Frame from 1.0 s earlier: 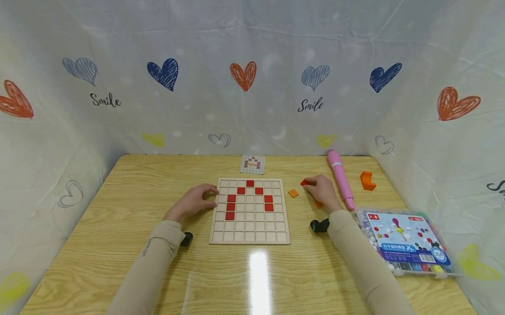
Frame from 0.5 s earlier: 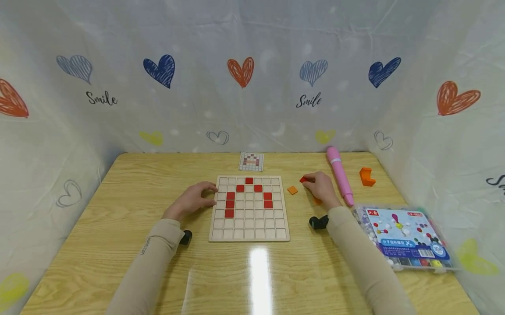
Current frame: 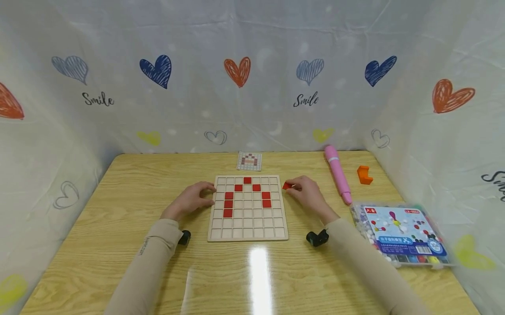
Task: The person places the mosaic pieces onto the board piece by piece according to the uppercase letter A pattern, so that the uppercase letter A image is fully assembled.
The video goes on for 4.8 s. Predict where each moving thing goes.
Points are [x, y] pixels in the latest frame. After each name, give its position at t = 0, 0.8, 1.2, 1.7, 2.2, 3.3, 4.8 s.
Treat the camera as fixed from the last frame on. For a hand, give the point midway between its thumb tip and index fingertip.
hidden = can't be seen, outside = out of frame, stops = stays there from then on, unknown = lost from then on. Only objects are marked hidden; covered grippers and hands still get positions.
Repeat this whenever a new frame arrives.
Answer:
red square mosaic tile: [286, 186] [268, 212] stops
right hand: [285, 187] [266, 212] [265, 213] [265, 213] [265, 214] [317, 197] [312, 199]

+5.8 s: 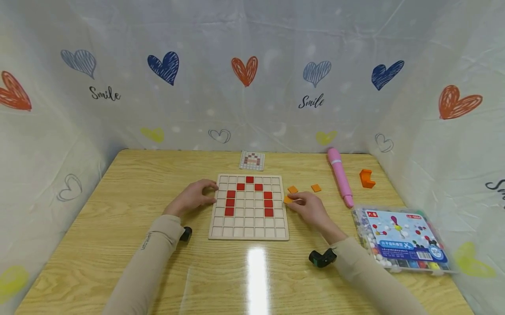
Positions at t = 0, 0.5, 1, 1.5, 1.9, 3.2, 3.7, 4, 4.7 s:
orange square mosaic tile: [288, 199] [268, 196] [250, 199] [241, 202] stops
right hand: [287, 200] [266, 197] [248, 200] [240, 202] [238, 203] [250, 202] [306, 193] [317, 190] [314, 186]

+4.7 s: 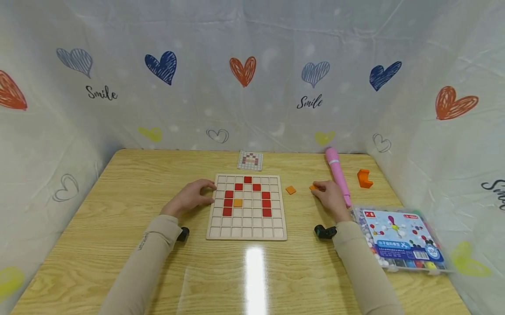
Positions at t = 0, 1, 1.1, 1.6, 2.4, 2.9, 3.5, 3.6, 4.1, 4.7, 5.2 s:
orange square mosaic tile: [313, 187] [313, 188] [313, 188] [303, 185] [278, 187] [263, 198] [250, 203] stops
right hand: [312, 186] [312, 187] [312, 187] [302, 185] [276, 187] [259, 197] [248, 203] [248, 203] [245, 202] [245, 202] [264, 198]

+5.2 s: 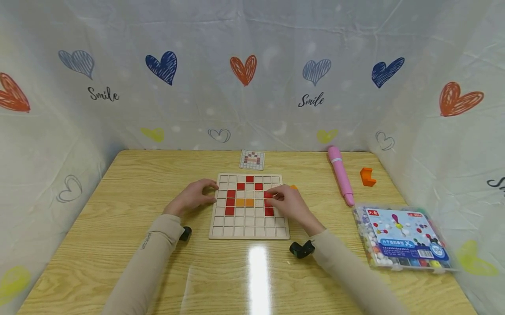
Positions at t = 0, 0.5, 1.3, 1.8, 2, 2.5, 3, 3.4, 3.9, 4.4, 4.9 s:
orange square mosaic tile: [294, 187] [294, 187] [294, 188] [293, 188] [293, 187] [293, 187] [293, 187] [293, 187] [278, 190] [268, 197] [263, 199]
right hand: [265, 197] [306, 189] [292, 188] [293, 188] [292, 187] [291, 187] [291, 187] [290, 187] [276, 191] [266, 196] [260, 199]

